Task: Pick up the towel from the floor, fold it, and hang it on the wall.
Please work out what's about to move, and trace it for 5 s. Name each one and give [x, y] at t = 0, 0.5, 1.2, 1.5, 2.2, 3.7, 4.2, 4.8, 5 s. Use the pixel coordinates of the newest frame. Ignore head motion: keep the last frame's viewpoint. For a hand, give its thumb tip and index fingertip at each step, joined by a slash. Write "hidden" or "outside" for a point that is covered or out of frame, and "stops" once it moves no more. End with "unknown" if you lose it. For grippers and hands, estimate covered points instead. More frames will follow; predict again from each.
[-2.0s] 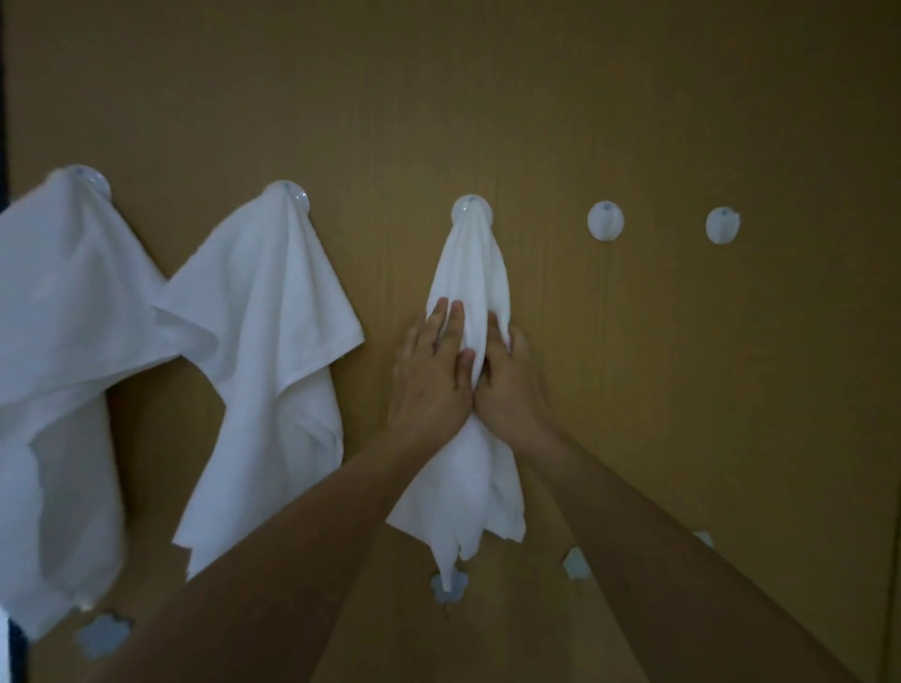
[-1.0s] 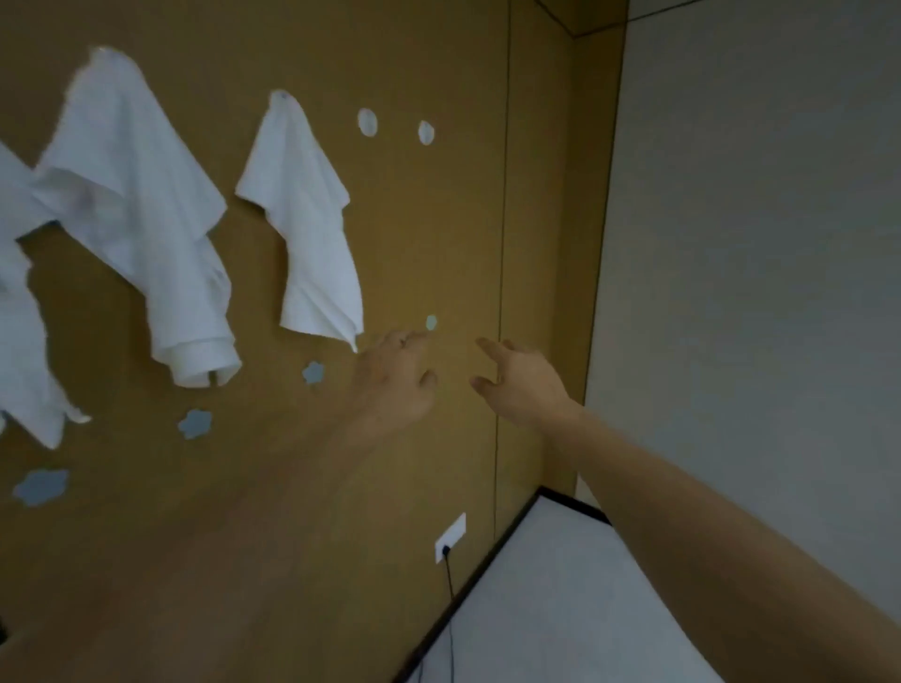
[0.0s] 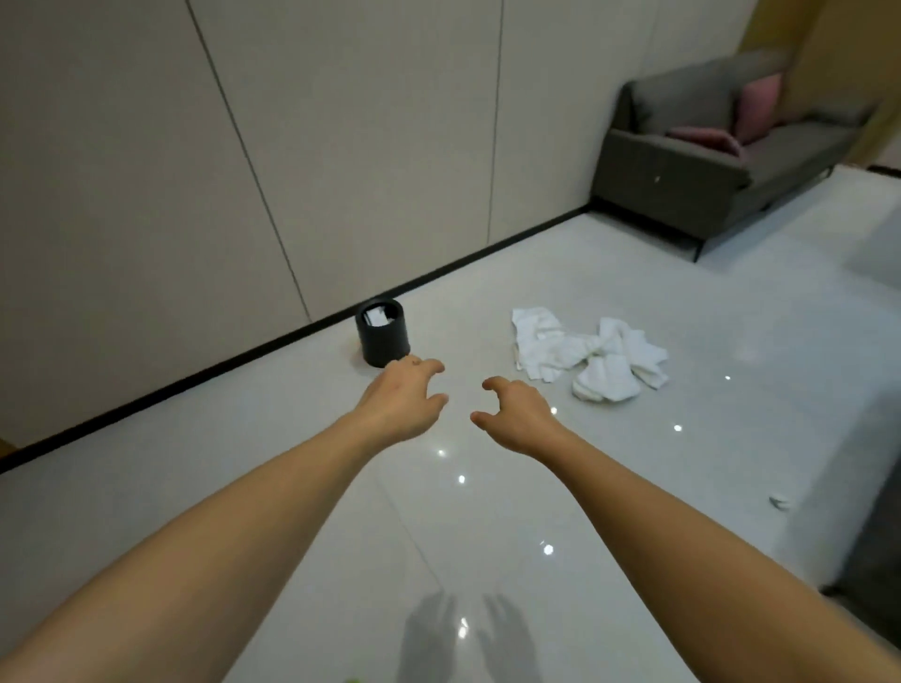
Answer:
white towel: [608, 379] [608, 379] [608, 379] [608, 379] [608, 379] outside outside outside outside
left hand: [446, 391]/[441, 359] [633, 350]/[632, 335] [682, 293]/[676, 287] [669, 288]/[658, 285] [587, 370]/[583, 373] outside outside outside outside
right hand: [471, 412]/[486, 381] [642, 371]/[654, 367] [712, 316]/[714, 323] [715, 306]/[713, 314] [607, 382]/[607, 387] outside outside outside outside

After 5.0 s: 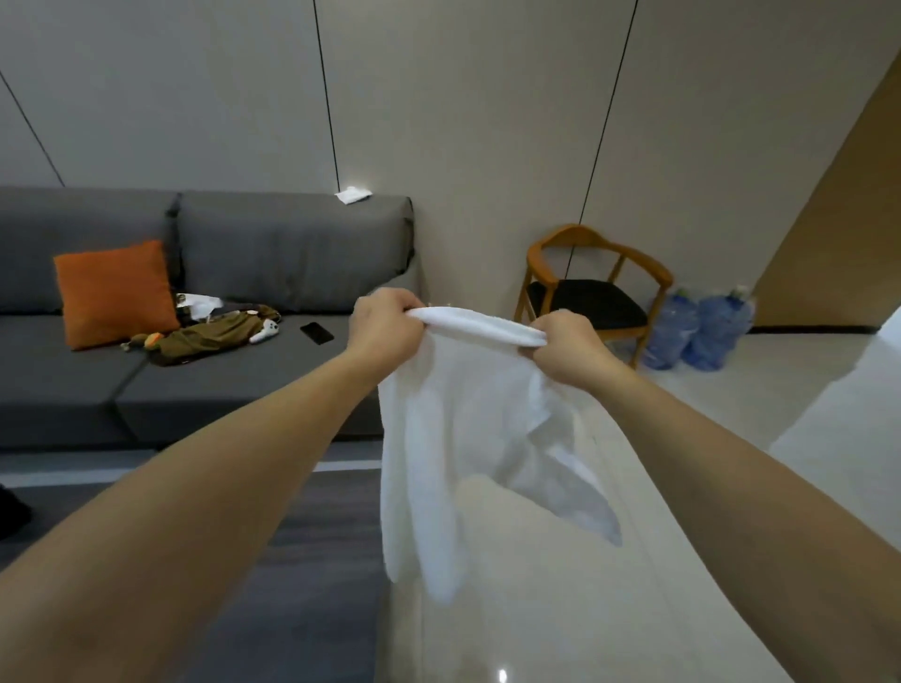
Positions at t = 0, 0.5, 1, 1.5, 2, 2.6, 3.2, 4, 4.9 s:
white towel: [472, 415] [547, 350] [408, 306] [97, 287] outside [110, 422] outside [56, 495] [283, 564]
left hand: [406, 321]/[430, 318] [524, 273]/[535, 258] [399, 197]/[401, 183] outside outside outside outside outside [215, 652]/[229, 650]
right hand: [521, 351]/[527, 355] [544, 255]/[543, 249] [396, 201]/[400, 214] [163, 187]/[175, 195] [51, 162]/[85, 179] [36, 154]/[45, 164] outside [140, 352]/[146, 357] [262, 468]/[268, 468]

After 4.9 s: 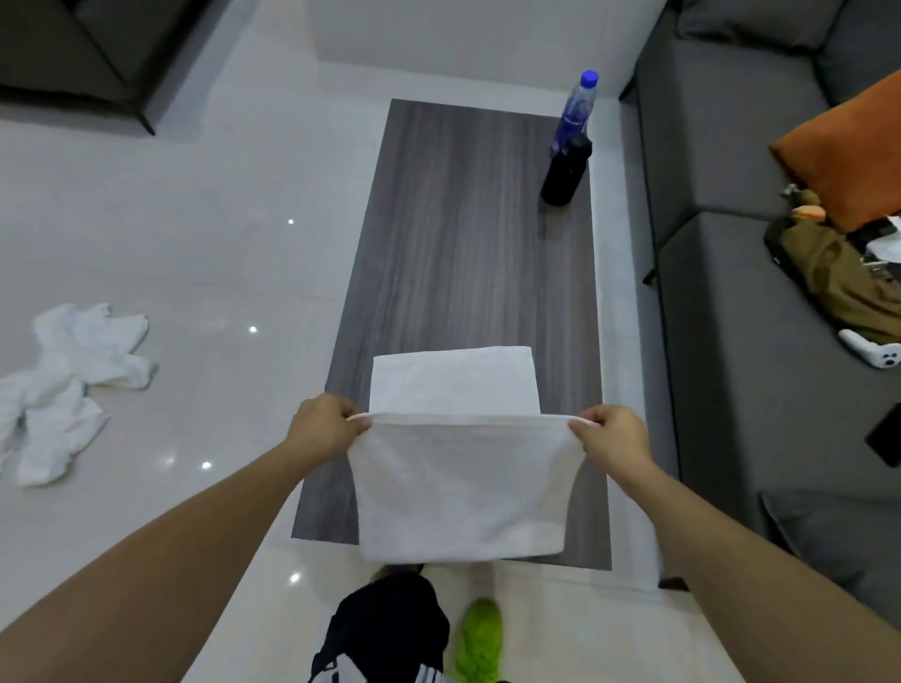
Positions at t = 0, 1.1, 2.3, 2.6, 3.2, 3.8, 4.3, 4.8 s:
white towel: [462, 458] [461, 430] [564, 299] [577, 316] [600, 238] [576, 215] [528, 218] [518, 187]
left hand: [366, 417]/[356, 434] [386, 517]/[381, 524] [228, 107]/[187, 126] outside outside outside outside outside
right hand: [573, 421]/[573, 430] [539, 510]/[547, 514] [886, 107]/[886, 111] outside outside outside outside outside

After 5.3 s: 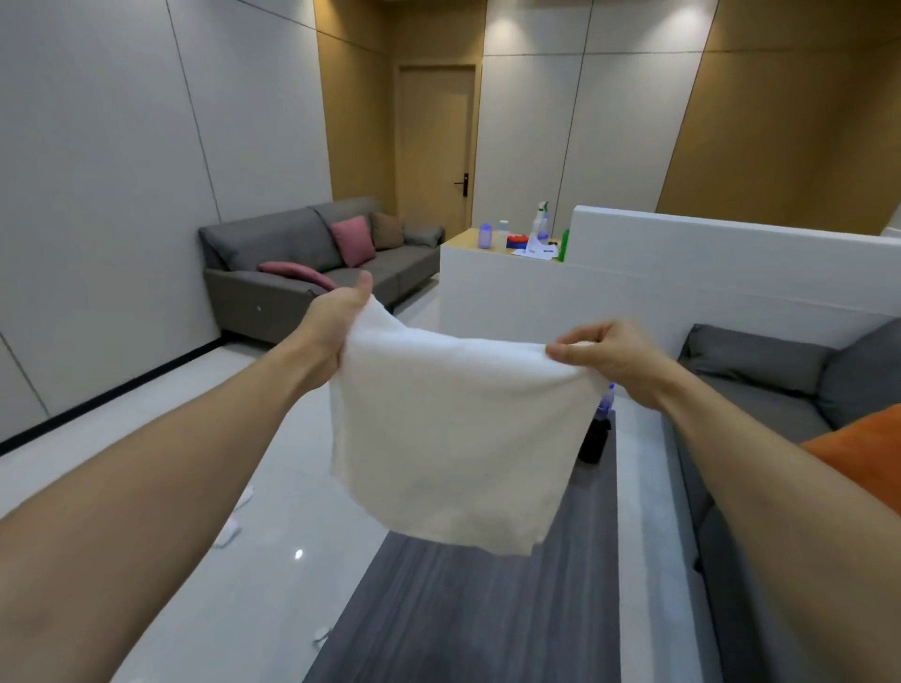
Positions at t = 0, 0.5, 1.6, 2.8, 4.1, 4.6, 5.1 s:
white towel: [450, 430] [296, 464] hidden hidden hidden hidden hidden
left hand: [375, 275]/[380, 301] [276, 365]/[274, 351] unknown
right hand: [546, 351]/[552, 354] [364, 359]/[379, 360] unknown

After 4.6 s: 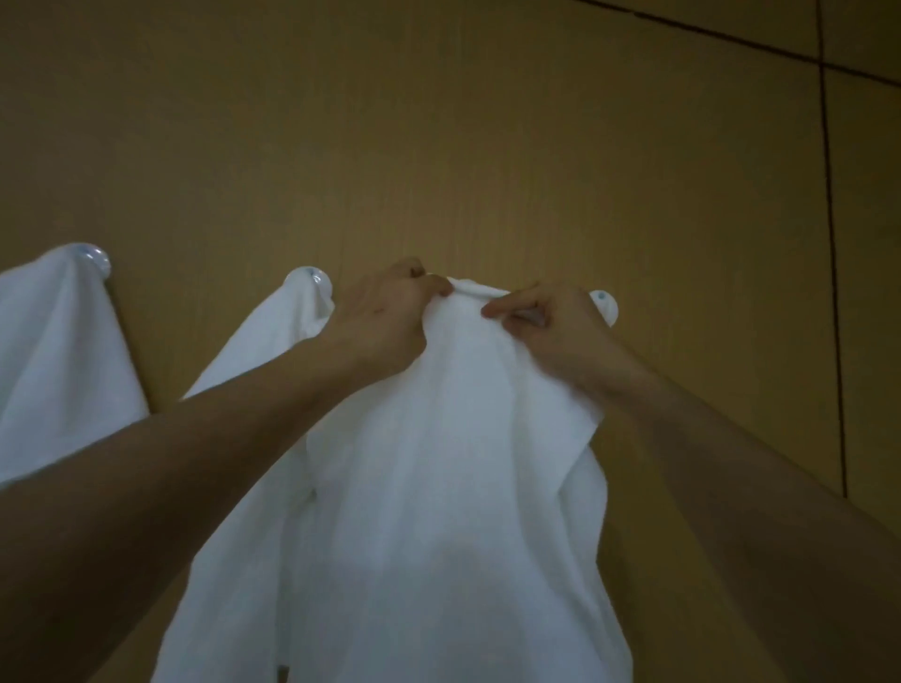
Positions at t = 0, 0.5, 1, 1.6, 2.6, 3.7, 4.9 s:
white towel: [450, 486] [489, 470] [494, 476] [499, 476] hidden hidden hidden
left hand: [408, 311]/[447, 277] [469, 321]/[473, 310] [460, 426]/[431, 437] outside/[386, 613] unknown
right hand: [507, 319]/[481, 311] [489, 321]/[472, 326] [488, 449]/[468, 434] outside unknown

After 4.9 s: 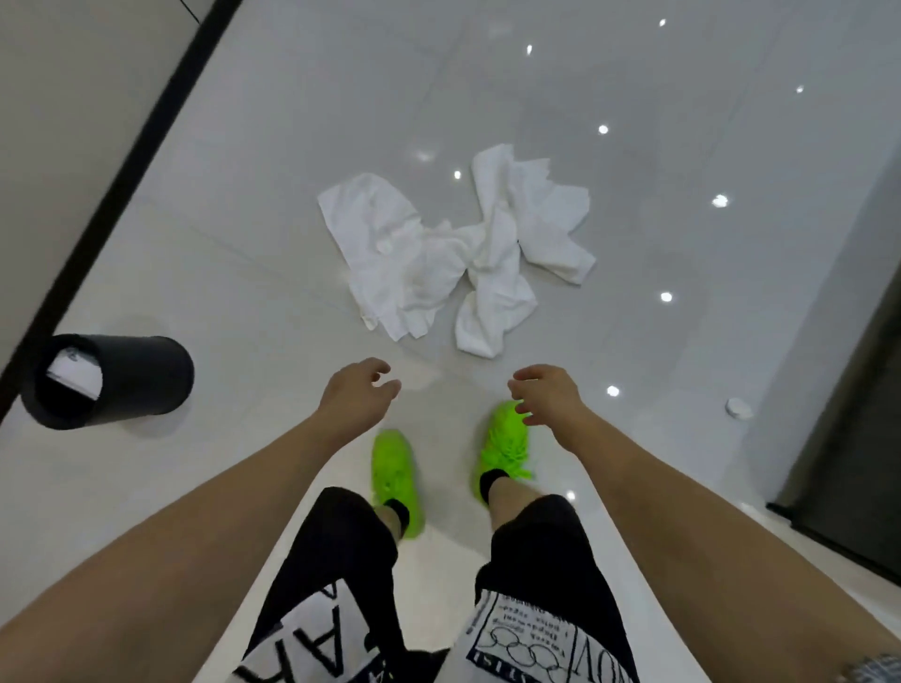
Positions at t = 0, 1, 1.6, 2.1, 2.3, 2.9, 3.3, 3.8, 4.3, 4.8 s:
white towel: [494, 296] [466, 349] [729, 81] outside outside outside outside hidden hidden hidden
left hand: [397, 381]/[389, 369] [460, 319]/[450, 301] outside unknown
right hand: [510, 387]/[513, 381] [488, 309]/[492, 313] outside/[816, 15] unknown

